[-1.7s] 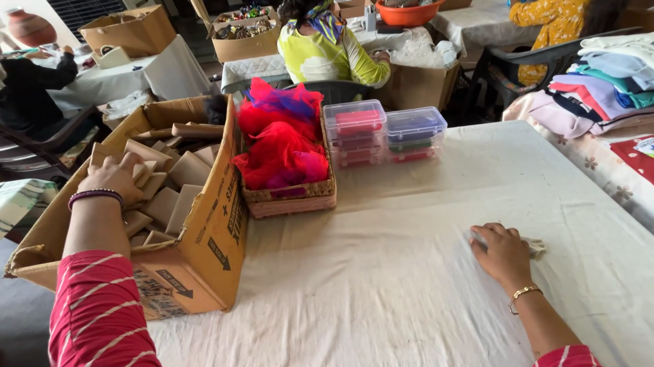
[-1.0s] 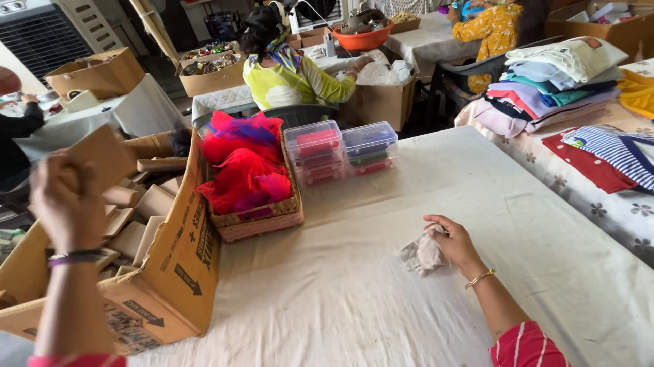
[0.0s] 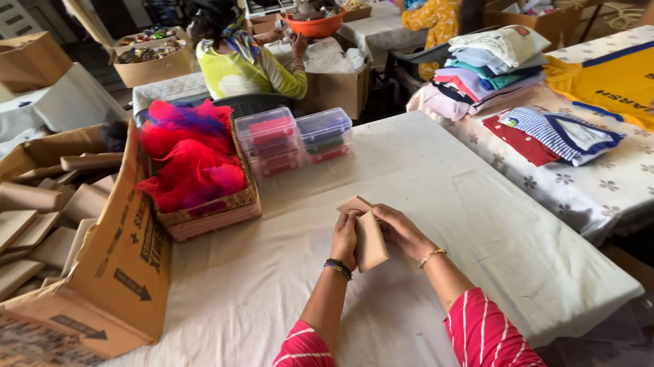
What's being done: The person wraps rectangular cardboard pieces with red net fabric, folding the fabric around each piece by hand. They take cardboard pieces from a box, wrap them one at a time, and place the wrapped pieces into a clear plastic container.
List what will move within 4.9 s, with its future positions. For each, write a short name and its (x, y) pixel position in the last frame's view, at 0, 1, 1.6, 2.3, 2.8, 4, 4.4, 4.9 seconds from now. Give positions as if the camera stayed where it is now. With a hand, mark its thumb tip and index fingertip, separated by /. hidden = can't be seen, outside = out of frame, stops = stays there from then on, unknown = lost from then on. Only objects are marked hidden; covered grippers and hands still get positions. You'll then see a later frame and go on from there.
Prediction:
small white cloth: (375, 240) (375, 240) (375, 240) (366, 230) (365, 233) (264, 253) (248, 260) hidden
rectangular brown cardboard piece: (370, 241) (338, 220) (337, 236) (355, 235) (340, 231) (300, 231) (291, 232) (311, 236)
rectangular brown cardboard piece: (355, 208) (330, 229) (326, 244) (327, 247) stops
left hand: (353, 212)/(362, 213) (320, 205)/(333, 208) (339, 208)/(339, 207) (360, 250)/(347, 223) (346, 241)/(329, 212) (278, 232)/(298, 217) (271, 232)/(295, 218) (293, 227)/(308, 216)
right hand: (379, 207)/(366, 213) (359, 230)/(359, 221) (366, 243)/(365, 214) (375, 229)/(378, 212) (383, 222)/(375, 205) (302, 260)/(288, 234) (299, 261)/(283, 236) (314, 247)/(302, 223)

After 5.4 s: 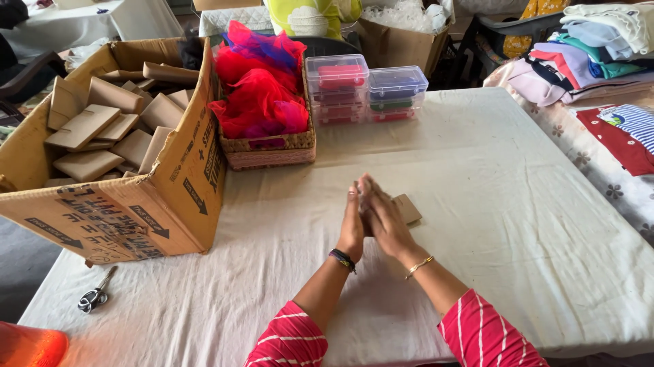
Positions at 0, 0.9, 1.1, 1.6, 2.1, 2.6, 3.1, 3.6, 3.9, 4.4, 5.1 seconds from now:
small white cloth: hidden hidden (362, 191) (381, 187) (371, 193) (362, 207) (356, 206) (354, 207) (385, 193) (388, 193) (392, 194)
rectangular brown cardboard piece: (364, 209) (354, 194) (369, 210) (377, 213) (380, 212) (364, 198) (361, 198) (352, 191) (378, 210) (384, 212) (378, 208)
left hand: (350, 189)/(363, 183) (348, 188)/(348, 174) (352, 190)/(358, 175) (354, 194)/(367, 182) (353, 193)/(374, 185) (339, 191)/(359, 186) (336, 191)/(362, 186) (328, 189)/(358, 180) (358, 192)/(374, 183) (360, 194)/(377, 184) (364, 193)/(364, 183)
right hand: (367, 206)/(362, 178) (361, 219)/(356, 187) (376, 207)/(366, 181) (388, 199)/(382, 173) (379, 205)/(373, 180) (367, 216)/(364, 194) (367, 218)/(365, 208) (366, 221)/(358, 201) (392, 199)/(388, 177) (398, 199)/(390, 174) (400, 185)/(391, 175)

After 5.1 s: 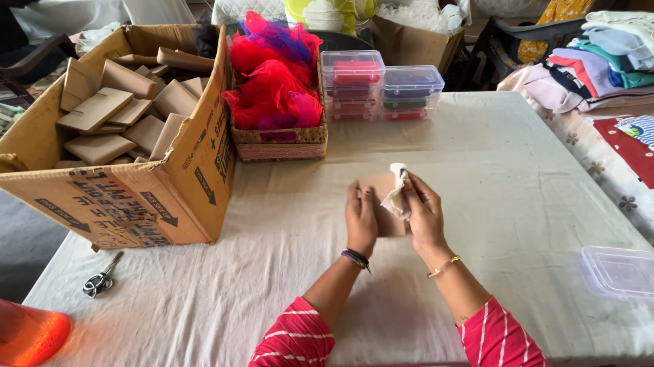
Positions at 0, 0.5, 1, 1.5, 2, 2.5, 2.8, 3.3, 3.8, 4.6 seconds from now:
small white cloth: (396, 191) (388, 186) (389, 187) (379, 193) (381, 194) (373, 200) (370, 197) (434, 170) (375, 192) (374, 190)
rectangular brown cardboard piece: (382, 204) (386, 211) (390, 213) (386, 215) (386, 215) (381, 202) (365, 190) (397, 212) (377, 217) (374, 214)
left hand: (368, 188)/(369, 178) (380, 190)/(388, 173) (368, 186)/(381, 173) (362, 185)/(384, 175) (364, 186)/(383, 175) (351, 186)/(373, 173) (346, 182)/(368, 169) (374, 185)/(401, 182) (356, 189)/(375, 177) (355, 185)/(375, 175)
right hand: (405, 182)/(397, 172) (399, 194)/(394, 176) (395, 187)/(392, 174) (389, 195)/(384, 179) (391, 196)/(387, 185) (384, 202)/(378, 186) (383, 206)/(375, 180) (437, 169)/(433, 157) (384, 200)/(376, 182) (391, 196)/(383, 176)

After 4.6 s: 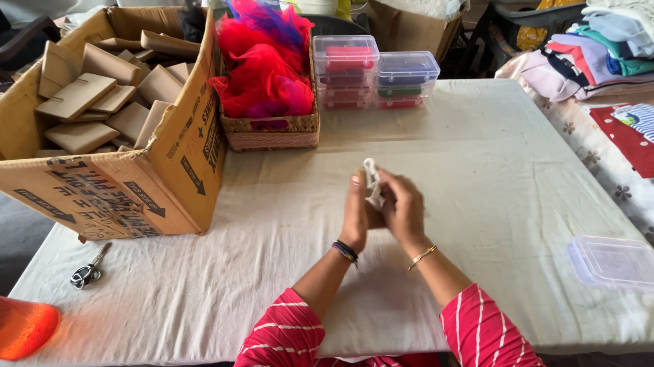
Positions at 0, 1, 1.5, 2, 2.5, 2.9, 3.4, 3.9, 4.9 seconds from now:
small white cloth: (373, 182) (386, 174) (400, 171) (393, 175) (396, 171) (370, 188) (392, 174) (373, 173) (363, 201)
rectangular brown cardboard piece: (373, 207) (385, 204) (386, 196) (378, 196) (380, 201) (350, 182) (380, 200) (374, 200) (342, 180)
left hand: (353, 178)/(373, 168) (378, 183)/(380, 168) (385, 186)/(380, 169) (376, 182)/(366, 176) (377, 186)/(366, 178) (348, 171)/(339, 163) (370, 181)/(376, 172) (354, 176)/(368, 167) (338, 173)/(329, 163)
right hand: (390, 189)/(382, 168) (390, 184)/(385, 173) (410, 170)/(400, 168) (395, 175)/(388, 171) (399, 170)/(389, 173) (375, 184)/(367, 191) (399, 173)/(401, 153) (382, 185)/(379, 172) (370, 189)/(360, 185)

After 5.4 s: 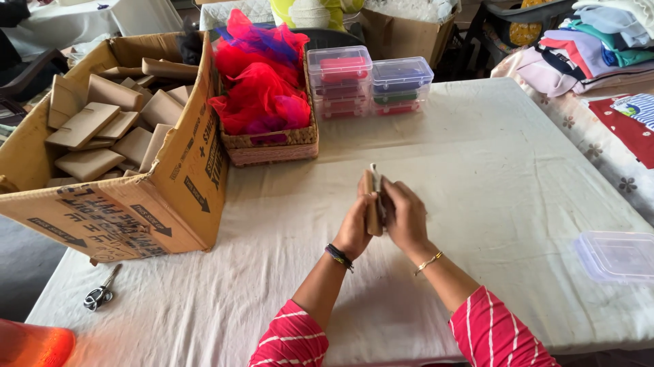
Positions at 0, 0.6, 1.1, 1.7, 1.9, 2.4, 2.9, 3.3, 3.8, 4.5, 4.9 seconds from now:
small white cloth: (376, 187) (388, 185) (369, 200) (363, 194) (384, 181) (365, 200) (381, 202) (397, 193) (368, 209) (445, 160) (463, 154)
rectangular brown cardboard piece: (372, 204) (379, 209) (373, 197) (363, 190) (381, 213) (363, 194) (351, 187) (370, 203) (356, 188) (422, 171) (415, 163)
left hand: (368, 192)/(371, 171) (370, 190)/(378, 172) (355, 189)/(384, 185) (349, 186)/(375, 191) (372, 193)/(394, 204) (345, 187)/(382, 191) (365, 182)/(365, 175) (379, 189)/(370, 187) (355, 181)/(372, 185) (422, 182)/(408, 156) (401, 184)/(397, 157)
right hand: (386, 198)/(381, 177) (398, 189)/(390, 167) (384, 203)/(373, 181) (372, 205)/(364, 187) (391, 189)/(384, 170) (372, 212)/(362, 200) (387, 190)/(382, 177) (399, 177)/(392, 177) (372, 211)/(370, 187) (456, 152)/(446, 152) (480, 146)/(465, 151)

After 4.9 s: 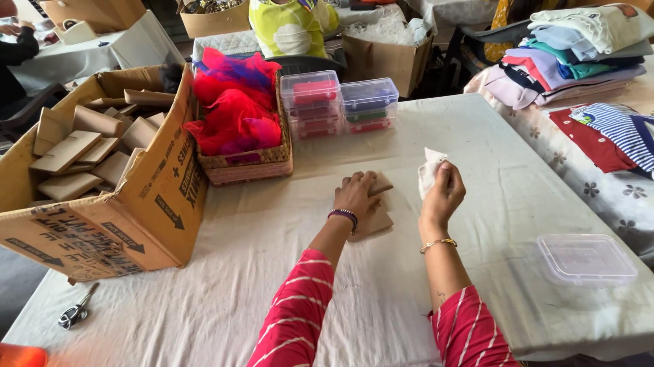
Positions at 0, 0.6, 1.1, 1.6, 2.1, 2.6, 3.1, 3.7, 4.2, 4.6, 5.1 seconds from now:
small white cloth: (431, 171) (383, 180) (338, 186) (365, 190) (358, 200) (332, 215) (332, 215) (362, 205) (365, 202) (349, 223) (340, 231)
rectangular brown cardboard piece: (376, 185) (346, 201) stops
rectangular brown cardboard piece: (372, 221) (348, 202) (334, 209) (353, 215) (359, 230) (334, 200) (332, 197) (338, 200) (343, 213) (318, 199) (303, 199)
left hand: (378, 202)/(372, 175) (345, 197)/(355, 194) (314, 200)/(341, 189) (331, 207)/(367, 199) (346, 210)/(377, 201) (312, 199)/(353, 193) (315, 200)/(356, 200) (344, 203)/(345, 194) (345, 207)/(337, 192) (324, 199)/(315, 186) (313, 197)/(303, 185)
right hand: (447, 163)/(433, 169) (391, 177)/(386, 176) (346, 202)/(341, 183) (368, 202)/(363, 179) (366, 206)/(358, 185) (339, 231)/(330, 210) (345, 230)/(334, 209) (361, 202)/(360, 195) (368, 196)/(364, 193) (353, 207)/(347, 212) (343, 214)/(337, 220)

